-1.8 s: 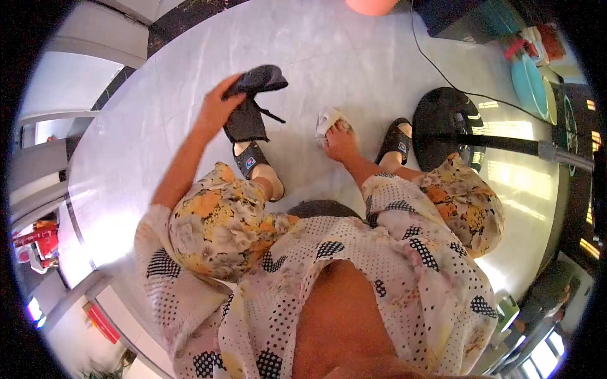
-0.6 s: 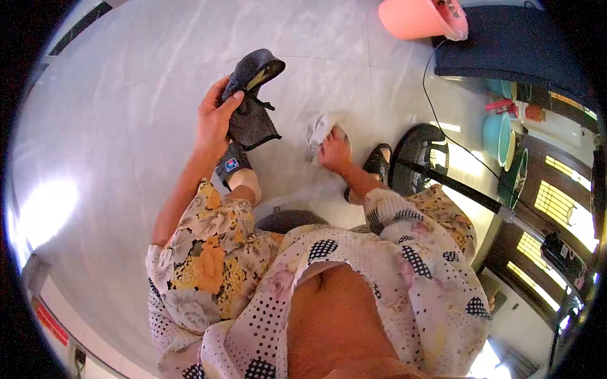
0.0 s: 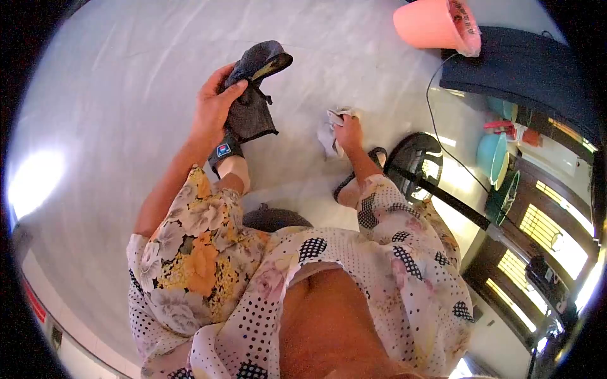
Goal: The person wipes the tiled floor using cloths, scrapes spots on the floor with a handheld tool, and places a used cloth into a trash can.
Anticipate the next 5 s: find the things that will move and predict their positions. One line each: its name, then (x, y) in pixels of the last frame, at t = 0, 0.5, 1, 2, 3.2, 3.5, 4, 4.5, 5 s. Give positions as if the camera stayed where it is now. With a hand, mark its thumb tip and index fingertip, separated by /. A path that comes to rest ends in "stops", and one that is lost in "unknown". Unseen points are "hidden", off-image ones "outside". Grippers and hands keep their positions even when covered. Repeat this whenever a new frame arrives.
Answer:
dark gray cloth: (252, 89) (252, 89) (243, 89) (236, 95) (238, 99) (241, 103) (243, 98) (238, 100) (238, 97)
white wiping cloth: (334, 131) (329, 126) (328, 121) (325, 114) (319, 116) (321, 106) (318, 116) stops
left hand: (245, 82)/(243, 67) (244, 82)/(242, 69) (233, 84)/(230, 71) (231, 88)/(227, 74) (233, 92)/(229, 78) (233, 96)/(231, 81) (236, 92)/(233, 77) (230, 93)/(227, 79) (231, 93)/(227, 78)
right hand: (334, 123)/(340, 115) (332, 118)/(340, 113) (329, 109)/(340, 103) (329, 105)/(338, 102) (323, 112)/(330, 101) (327, 99)/(337, 88) (318, 105)/(332, 94) (317, 108)/(329, 99) (322, 111)/(330, 91)

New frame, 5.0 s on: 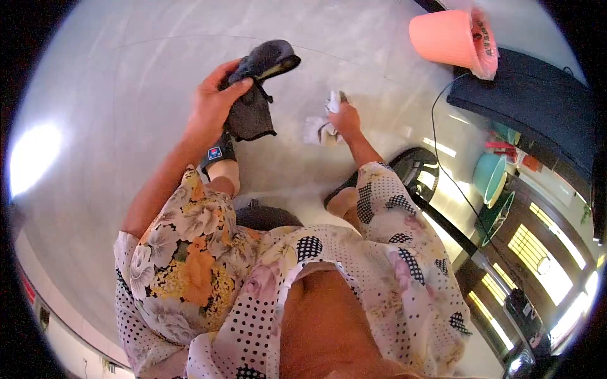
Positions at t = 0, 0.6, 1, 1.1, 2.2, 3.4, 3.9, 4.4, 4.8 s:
dark gray cloth: (256, 87) (260, 92) (256, 89) (257, 92) (242, 87) (247, 87) (226, 78) (234, 80) (236, 83)
white wiping cloth: (325, 121) (328, 123) (317, 123) (315, 118) (297, 104) (317, 84) (246, 127) (358, 57) (341, 83)
left hand: (250, 82)/(247, 65) (253, 85)/(249, 67) (250, 83)/(247, 66) (250, 84)/(247, 68) (235, 78)/(232, 63) (239, 78)/(232, 63) (215, 71)/(208, 59) (220, 77)/(215, 63) (224, 75)/(217, 62)
right hand: (332, 112)/(342, 94) (335, 114)/(340, 109) (323, 112)/(326, 109) (325, 105)/(327, 102) (301, 99)/(303, 94) (334, 93)/(332, 77) (253, 150)/(242, 139) (355, 73)/(352, 63) (332, 105)/(329, 93)

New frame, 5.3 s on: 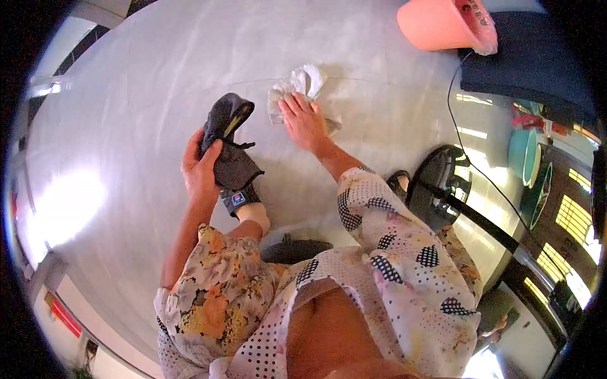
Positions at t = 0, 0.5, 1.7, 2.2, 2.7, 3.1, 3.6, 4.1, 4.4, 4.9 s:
dark gray cloth: (230, 140) (232, 135) (209, 146) (225, 143) (234, 154) (239, 144) (245, 148) (246, 149) (247, 149) (254, 150)
white wiping cloth: (298, 91) (348, 81) (304, 71) (376, 92) (393, 106) (336, 88) (372, 115) (344, 112) (338, 101) (345, 109)
left hand: (217, 141)/(210, 127) (221, 134)/(215, 119) (200, 147)/(197, 133) (214, 145)/(211, 134) (223, 151)/(220, 141) (230, 143)/(227, 133) (235, 149)/(232, 138) (236, 148)/(233, 136) (237, 148)/(233, 138) (244, 149)/(239, 137)
right hand: (291, 118)/(287, 101) (348, 86)/(347, 71) (298, 94)/(291, 75) (382, 91)/(384, 86) (385, 113)/(393, 109) (336, 111)/(335, 92) (386, 113)/(385, 109) (343, 128)/(350, 110) (337, 122)/(340, 102) (342, 130)/(345, 112)

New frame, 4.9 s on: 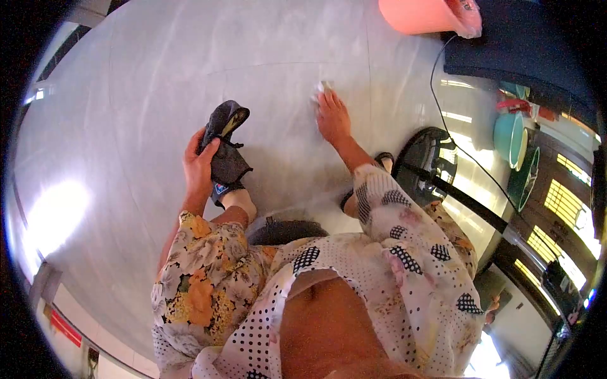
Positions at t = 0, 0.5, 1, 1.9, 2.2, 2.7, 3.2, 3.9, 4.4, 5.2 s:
white wiping cloth: (322, 93) (312, 131) (338, 118) (323, 74) (345, 55) (389, 66) (489, 8) (286, 201) (336, 61) (362, 111)
right hand: (319, 114)/(322, 96) (319, 131)/(316, 122) (333, 129)/(342, 117) (318, 86)/(321, 74) (341, 59)/(345, 55) (402, 57)/(391, 50) (515, 10)/(521, 8) (303, 204)/(291, 201) (338, 71)/(335, 61) (364, 103)/(370, 102)

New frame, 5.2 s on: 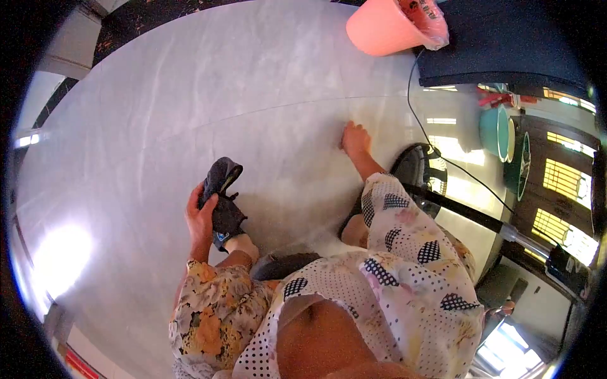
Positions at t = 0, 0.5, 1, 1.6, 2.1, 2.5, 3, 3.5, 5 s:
white wiping cloth: (344, 140) (341, 145) (352, 122) (366, 103) (311, 95) (322, 153) (334, 156) (322, 108) (301, 135)
right hand: (345, 133)/(350, 130) (340, 134)/(335, 138) (362, 114)/(354, 111) (368, 106)/(379, 104) (314, 110)/(312, 94) (333, 168)/(326, 146) (341, 170)/(340, 153) (326, 120)/(319, 107) (312, 147)/(298, 136)

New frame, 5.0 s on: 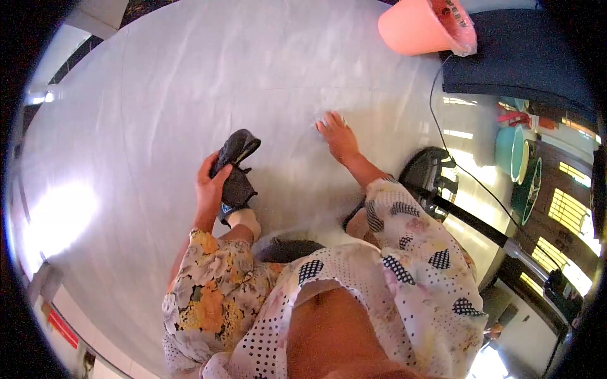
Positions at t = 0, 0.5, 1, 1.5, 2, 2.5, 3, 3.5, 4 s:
white wiping cloth: (324, 120) (359, 75) (292, 139) (304, 70) (272, 144) (350, 126) (283, 189) (324, 147) (361, 110)
left hand: (229, 165)/(223, 153) (224, 170)/(217, 157) (227, 168)/(221, 155) (220, 174)/(213, 162) (227, 173)/(221, 162) (226, 171)/(219, 159) stops
right hand: (334, 133)/(321, 120) (351, 81)/(360, 71) (298, 154)/(286, 140) (304, 78)/(299, 67) (282, 160)/(270, 147) (351, 145)/(348, 128) (291, 201)/(278, 190) (258, 176)/(247, 167) (358, 123)/(357, 112)

